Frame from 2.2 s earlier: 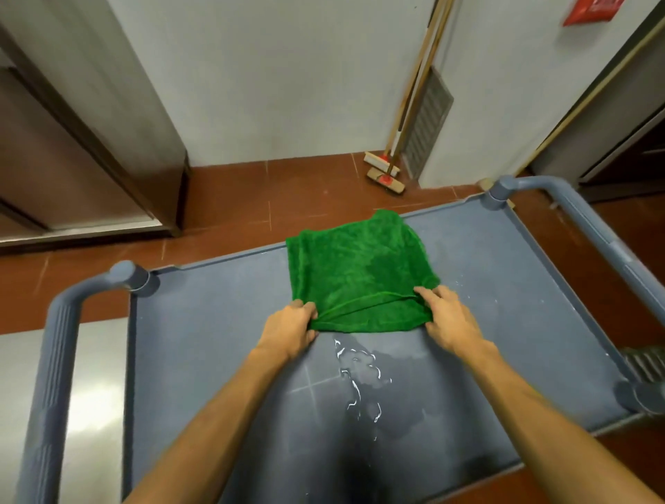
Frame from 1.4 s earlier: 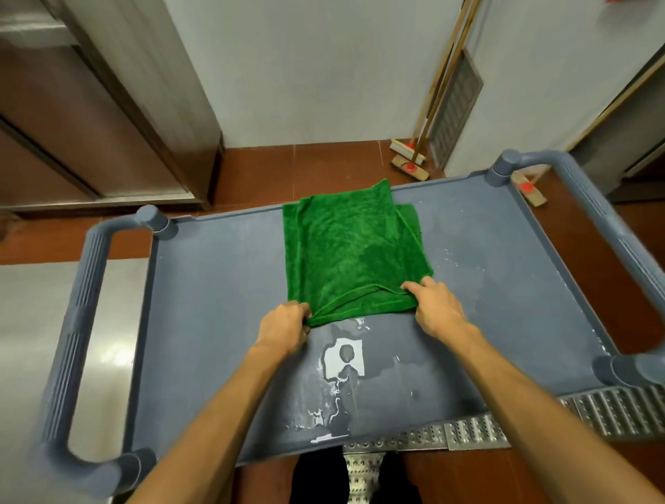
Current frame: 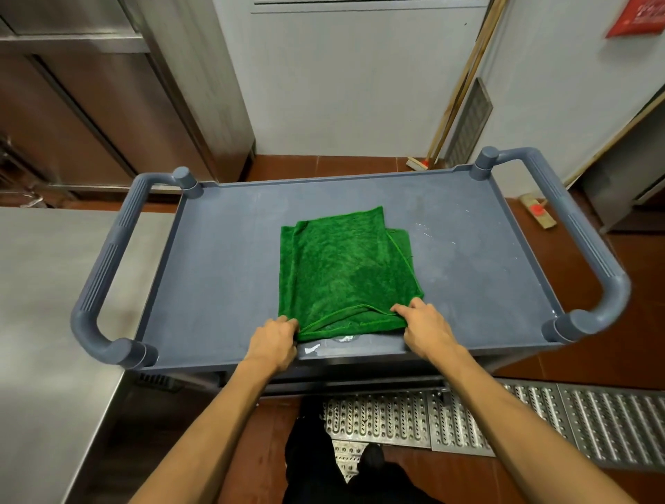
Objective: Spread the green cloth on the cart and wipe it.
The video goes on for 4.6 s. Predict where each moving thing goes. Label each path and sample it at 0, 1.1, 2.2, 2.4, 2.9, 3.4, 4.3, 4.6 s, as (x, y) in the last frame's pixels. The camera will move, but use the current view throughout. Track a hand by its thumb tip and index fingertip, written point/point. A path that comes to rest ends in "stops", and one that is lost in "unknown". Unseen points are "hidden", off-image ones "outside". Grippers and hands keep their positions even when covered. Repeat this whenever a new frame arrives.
green cloth: (348, 275) (350, 296) (345, 308) (345, 310) (347, 316) (347, 315) (359, 233) (414, 176)
left hand: (288, 338)/(291, 331) (290, 346)/(287, 340) (317, 353)/(314, 331) (317, 351)/(304, 354) (321, 342)/(300, 352) (311, 341)/(287, 324) (316, 188)/(300, 182) (347, 138)/(333, 128)
right hand: (413, 324)/(393, 301) (421, 344)/(408, 322) (375, 334)/(373, 319) (376, 333)/(370, 313) (377, 334)/(393, 346) (396, 345)/(398, 313) (418, 214)/(426, 217) (473, 139)/(473, 131)

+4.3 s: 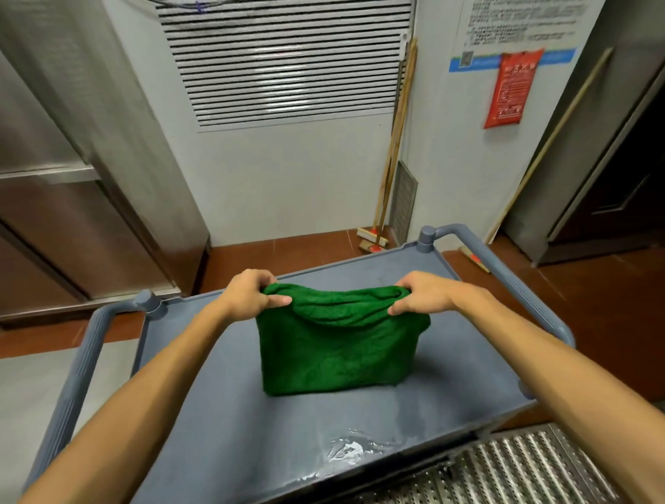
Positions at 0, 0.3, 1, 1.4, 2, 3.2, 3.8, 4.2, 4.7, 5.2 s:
green cloth: (339, 338) (376, 277) (403, 240) (402, 274) (407, 287) (432, 346) (446, 375) (457, 394) (451, 402) (460, 421)
left hand: (291, 302)/(275, 299) (311, 252)/(297, 247) (364, 244)/(355, 232) (372, 311)/(370, 305) (377, 343)/(378, 340) (392, 417)/(388, 408) (400, 454)/(396, 437) (405, 447)/(404, 434) (426, 461)/(409, 452) (433, 458)/(413, 480)
right hand: (387, 311)/(395, 309) (416, 239)/(414, 232) (448, 228)/(441, 225) (456, 289)/(448, 287) (467, 313)/(456, 307) (502, 392)/(489, 379) (525, 418)/(512, 410) (514, 417)/(491, 386) (531, 440)/(512, 420) (515, 447)/(515, 438)

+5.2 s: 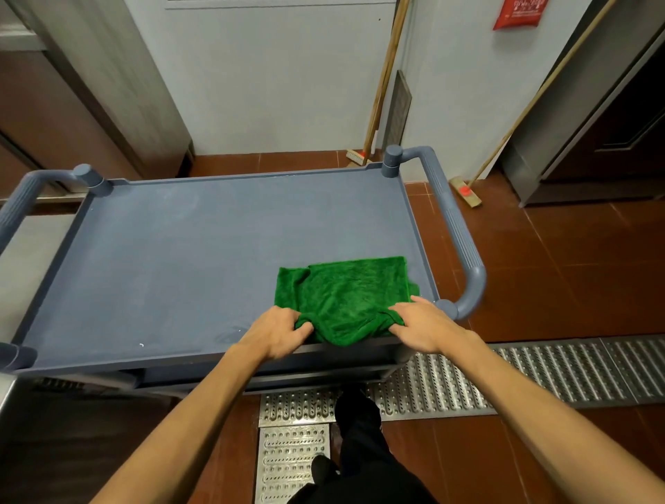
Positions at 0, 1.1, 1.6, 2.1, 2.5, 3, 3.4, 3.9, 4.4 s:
green cloth: (346, 299) (332, 326) (311, 292) (319, 318) (313, 314) (311, 316) (304, 319) (272, 320) (220, 321)
left hand: (309, 323)/(289, 338) (290, 309)/(269, 332) (260, 274)/(244, 285) (263, 303)/(262, 306) (237, 310)/(240, 307) (184, 339)/(173, 331) (169, 360)/(153, 356) (168, 355)/(146, 354) (169, 354)/(136, 341)
right hand: (389, 324)/(397, 321) (383, 310)/(393, 313) (360, 257)/(369, 250) (366, 308)/(370, 284) (350, 323)/(334, 306) (341, 325)/(330, 310) (332, 334)/(315, 317) (289, 342)/(271, 325) (232, 346)/(219, 334)

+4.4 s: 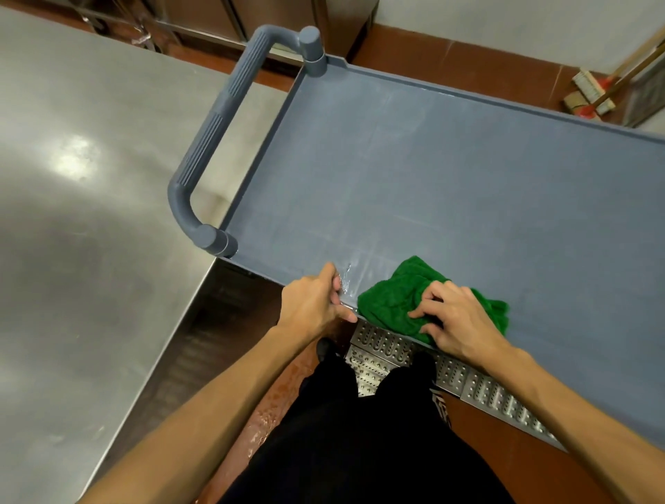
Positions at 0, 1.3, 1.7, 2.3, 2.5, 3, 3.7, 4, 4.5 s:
green cloth: (418, 301) (367, 289) (343, 281) (312, 265) (309, 261) (304, 263) (270, 236) (297, 204) (272, 219)
left hand: (363, 319)/(334, 288) (283, 283)/(257, 257) (285, 284)/(270, 229) (281, 285)/(270, 219) (244, 217)/(245, 212) (226, 206)/(237, 202) (225, 206)/(239, 196) stops
right hand: (422, 336)/(414, 318) (367, 310)/(359, 285) (336, 297)/(330, 273) (300, 282)/(298, 255) (299, 281)/(289, 236) (290, 275)/(278, 237) (250, 216)/(248, 185) (298, 170)/(293, 141) (267, 204)/(259, 174)

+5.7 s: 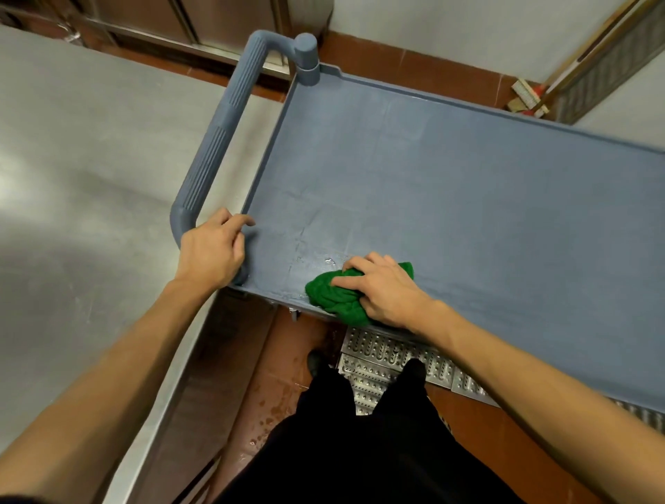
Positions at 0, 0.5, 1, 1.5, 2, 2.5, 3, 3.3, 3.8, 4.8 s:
green cloth: (350, 294) (416, 305) (481, 320) (591, 357) (643, 365) outside outside (650, 293) (648, 297) (634, 321)
left hand: (240, 229)/(248, 221) (256, 245)/(257, 233) (451, 305)/(442, 281) (589, 333)/(569, 314) outside outside outside (613, 306)/(609, 285) (614, 308)/(600, 298) (588, 315)/(575, 311)
right hand: (364, 290)/(332, 277) (434, 303)/(407, 276) (508, 326)/(487, 285) (631, 349)/(617, 304) (646, 374)/(641, 339) outside outside outside outside (624, 362)/(638, 360)

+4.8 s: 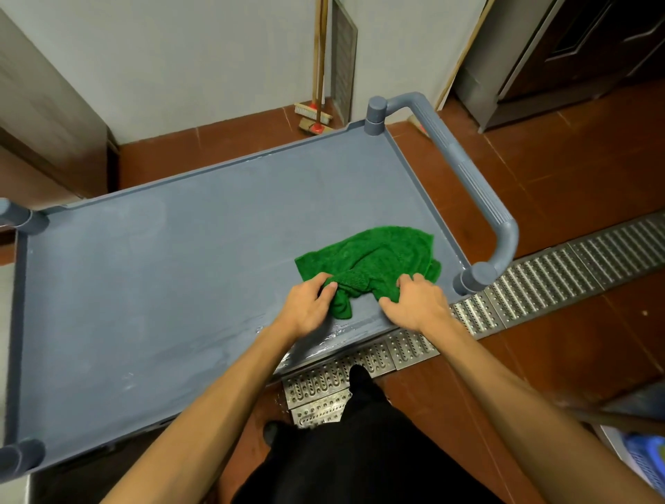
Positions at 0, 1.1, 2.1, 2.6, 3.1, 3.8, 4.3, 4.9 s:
green cloth: (370, 264) (278, 310) (163, 357) (114, 381) (72, 421) (90, 421) (199, 374) (251, 347)
left hand: (333, 282)/(334, 282) (220, 328)/(232, 326) (87, 394)/(104, 385) (32, 437)/(54, 426) outside/(8, 489) (25, 471)/(41, 485) (163, 393)/(173, 401) (208, 341)/(219, 340)
right hand: (382, 296)/(401, 284) (286, 328)/(302, 321) (171, 372)/(188, 361) (126, 395)/(142, 381) (95, 425)/(110, 405) (148, 407)/(149, 394) (255, 362)/(248, 353) (293, 331)/(280, 321)

